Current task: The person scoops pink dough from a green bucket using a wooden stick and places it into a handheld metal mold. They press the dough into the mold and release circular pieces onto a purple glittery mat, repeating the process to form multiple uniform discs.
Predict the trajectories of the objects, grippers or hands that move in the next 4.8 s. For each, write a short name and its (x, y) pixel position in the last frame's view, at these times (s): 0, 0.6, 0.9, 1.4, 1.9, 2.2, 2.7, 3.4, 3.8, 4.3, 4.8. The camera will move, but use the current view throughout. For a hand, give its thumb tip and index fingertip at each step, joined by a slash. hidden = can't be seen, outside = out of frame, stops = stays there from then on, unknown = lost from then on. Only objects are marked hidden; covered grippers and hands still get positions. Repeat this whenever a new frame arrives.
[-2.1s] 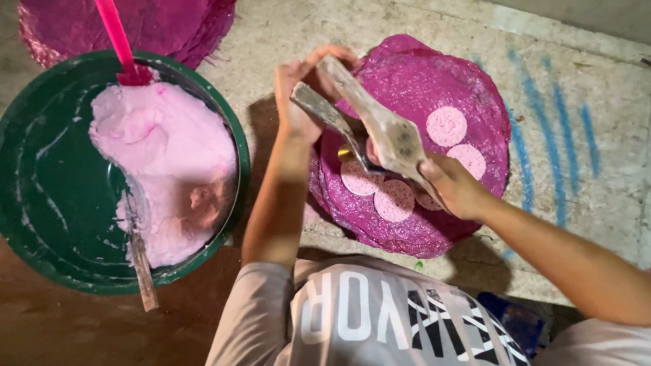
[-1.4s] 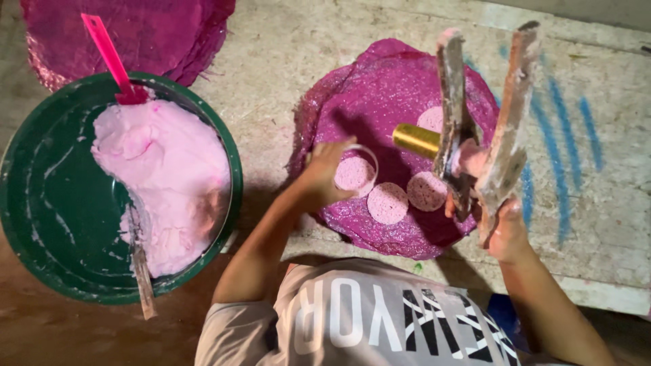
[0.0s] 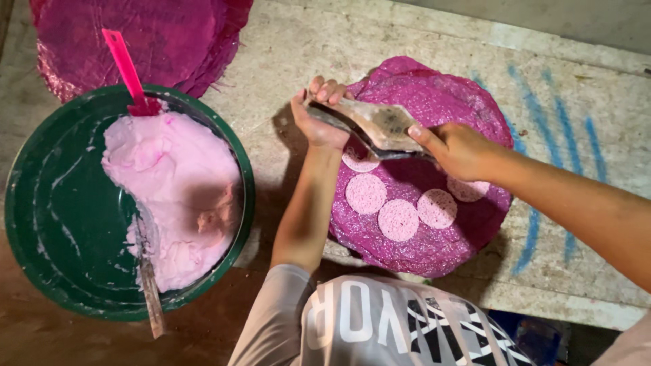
wooden hand press with brass nozzle: (378, 130) (374, 134) (371, 119) (392, 138) (553, 192) (607, 242) (622, 264) outside outside outside outside
small white ring mold: (361, 153) (361, 153) (361, 153) (361, 153) (379, 153) (382, 150) (413, 176) (423, 184) stops
wooden-handled spreading knife: (148, 280) (148, 280) (148, 280) (148, 280) (148, 280) (148, 280) (148, 280) (148, 280) (148, 280) (148, 280) (152, 239)
left hand: (301, 91)/(313, 93) (300, 84)/(312, 89) (295, 67)/(310, 75) (318, 98)/(330, 93) (402, 171)/(372, 119) (403, 181)/(384, 121) (423, 210)/(423, 197) (323, 342)/(321, 338) outside/(185, 341) (1, 323)/(1, 308) (22, 313)/outside
right hand: (410, 130)/(435, 162) (410, 133)/(424, 169) (407, 122)/(417, 149) (437, 155)/(429, 164) (580, 248)/(521, 227) (621, 292)/(562, 263) (624, 314)/(571, 273) outside/(387, 360) outside (95, 243)/(69, 214) (173, 267)/(156, 246)

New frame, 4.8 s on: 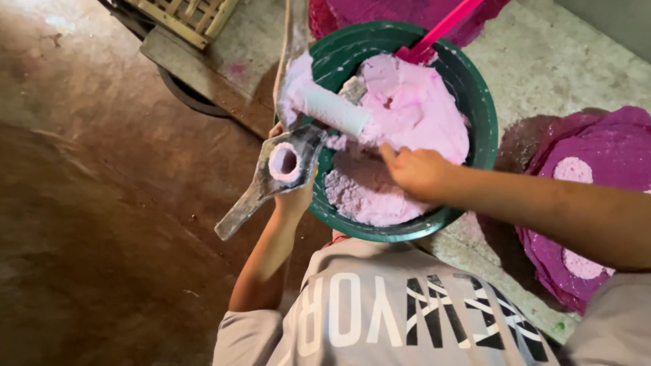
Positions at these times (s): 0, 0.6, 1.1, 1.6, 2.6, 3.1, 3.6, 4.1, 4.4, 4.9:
wooden hand press with brass nozzle: (292, 142) (301, 142) (302, 139) (335, 174) (324, 152) (280, 111) (305, 126) (317, 145) (335, 153) (287, 111)
wooden-handled spreading knife: (381, 150) (421, 194) (435, 228) (419, 183) (424, 178) (365, 175) (404, 155) (449, 166) (420, 175) (357, 161)
left hand: (313, 152)/(299, 131) (321, 153)/(310, 133) (327, 141)/(314, 116) (355, 184)/(350, 154) (334, 155)/(315, 118) (303, 117)/(278, 96) (308, 119)/(274, 81) (333, 157)/(323, 119) (348, 161)/(339, 115) (307, 116)/(280, 78)
right hand: (394, 179)/(384, 156) (451, 210)/(417, 182) (471, 243)/(449, 229) (423, 199)/(410, 181) (423, 200)/(421, 184) (403, 193)/(377, 160) (423, 172)/(408, 152) (463, 186)/(449, 161) (387, 181)/(384, 160) (385, 183)/(367, 151)

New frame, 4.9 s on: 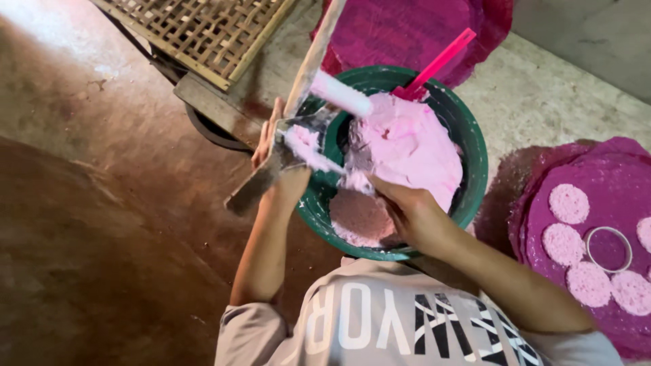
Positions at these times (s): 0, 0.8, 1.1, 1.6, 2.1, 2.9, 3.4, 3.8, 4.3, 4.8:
wooden hand press with brass nozzle: (292, 134) (364, 135) (645, 252) outside outside outside outside outside outside outside
wooden-handled spreading knife: (358, 181) (360, 197) (360, 203) stops
left hand: (310, 139)/(286, 105) (378, 171)/(377, 161) (566, 287)/(573, 257) outside outside (597, 118)/(620, 119) (614, 123)/(638, 127) (609, 108)/(628, 113) (628, 112)/(646, 116) (626, 149)/(636, 152)
right hand: (384, 202)/(366, 171) (445, 174)/(444, 123) outside outside outside outside outside outside outside outside

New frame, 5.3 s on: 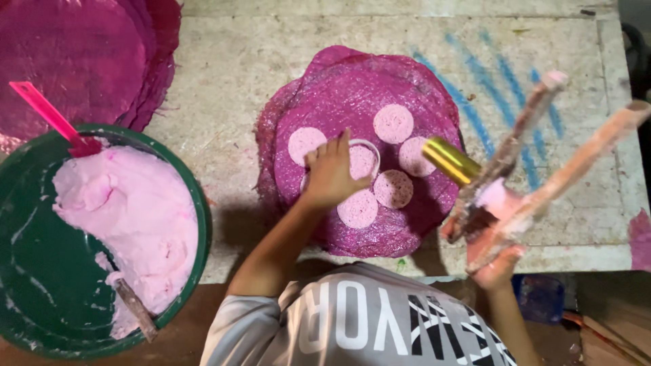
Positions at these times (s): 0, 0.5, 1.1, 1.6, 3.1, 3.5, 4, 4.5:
wooden hand press with brass nozzle: (498, 198) (531, 215) (456, 201) (421, 194) (324, 153) (328, 145) (341, 152) (431, 170)
small white ring mold: (359, 161) (330, 174) stops
stack of purple glittery mats with dough discs: (361, 153) (369, 152) (358, 170) stops
left hand: (372, 181)/(345, 129) (293, 118)/(299, 107) (316, 217)/(271, 186) (331, 187)/(297, 148) (239, 109)/(256, 118) (252, 104)/(265, 111) (293, 148)/(297, 122) (339, 198)/(317, 147)
right hand: (525, 252)/(466, 199) (552, 278)/(496, 220) (489, 252)/(429, 212) (457, 241)/(412, 221) (354, 154)/(373, 181) (360, 148)/(372, 163) (377, 171)/(375, 178) (463, 218)/(429, 204)

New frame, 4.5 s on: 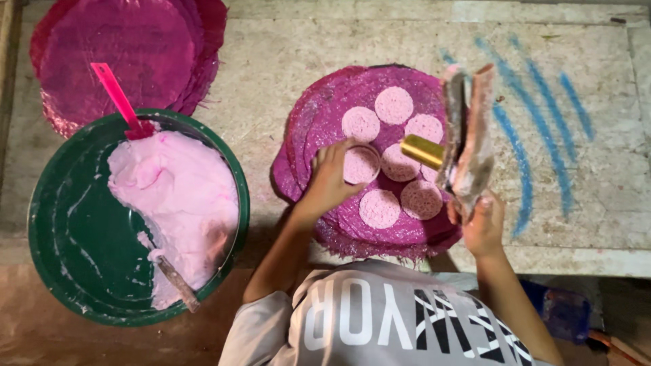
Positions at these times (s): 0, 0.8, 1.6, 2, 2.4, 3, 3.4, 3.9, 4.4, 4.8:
wooden hand press with brass nozzle: (460, 158) (493, 176) outside outside outside (27, 302) (22, 301) outside (83, 294) (67, 295)
small white ring mold: (360, 164) (336, 151) (332, 142) stops
wooden-handled spreading knife: (171, 277) (171, 277) (171, 277) (171, 277) (179, 286) (154, 220) (183, 259) (150, 249) (102, 293) (80, 305)
left hand: (366, 186)/(346, 137) (356, 177)/(334, 117) outside/(352, 349) outside (53, 307)/(42, 300) (51, 292)/(27, 287) (50, 290)/(21, 285) outside (101, 289)/(78, 268) (91, 296)/(41, 273)
right hand: (493, 203)/(456, 193) (499, 233)/(485, 226) outside (224, 283)/(205, 276) (165, 283)/(171, 264) (170, 228)/(172, 221) (213, 276)/(193, 258) (184, 246)/(176, 236) (112, 310)/(90, 297) (85, 317)/(70, 300)

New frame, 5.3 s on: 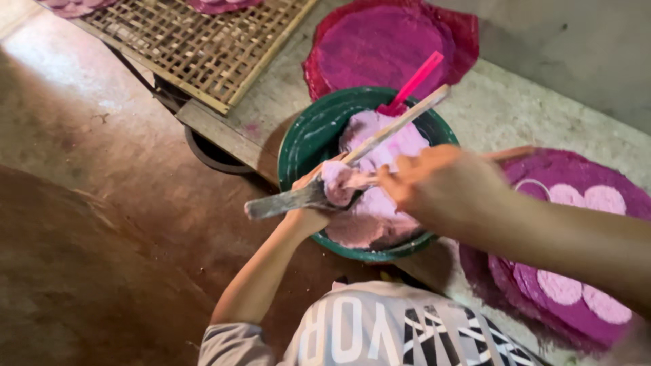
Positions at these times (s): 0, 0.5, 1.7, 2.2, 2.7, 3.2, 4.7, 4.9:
wooden hand press with brass nozzle: (334, 183) (331, 179) (318, 181) (290, 157) (306, 138) (299, 111) outside outside
wooden-handled spreading knife: (422, 171) (417, 180) (440, 180) (363, 153) (367, 162) (370, 199) hidden hidden
left hand: (343, 193)/(341, 166) (349, 192)/(342, 154) (332, 190)/(325, 153) (308, 157)/(296, 146) (322, 145)/(290, 110) (314, 148)/(304, 126) (500, 190)/(491, 179) (487, 218)/(485, 206)
right hand: (416, 192)/(404, 181) (407, 196)/(396, 178) (418, 202)/(395, 180) (405, 186)/(380, 148) (383, 185)/(373, 160) (394, 210)/(391, 167) outside/(638, 313) outside/(636, 305)

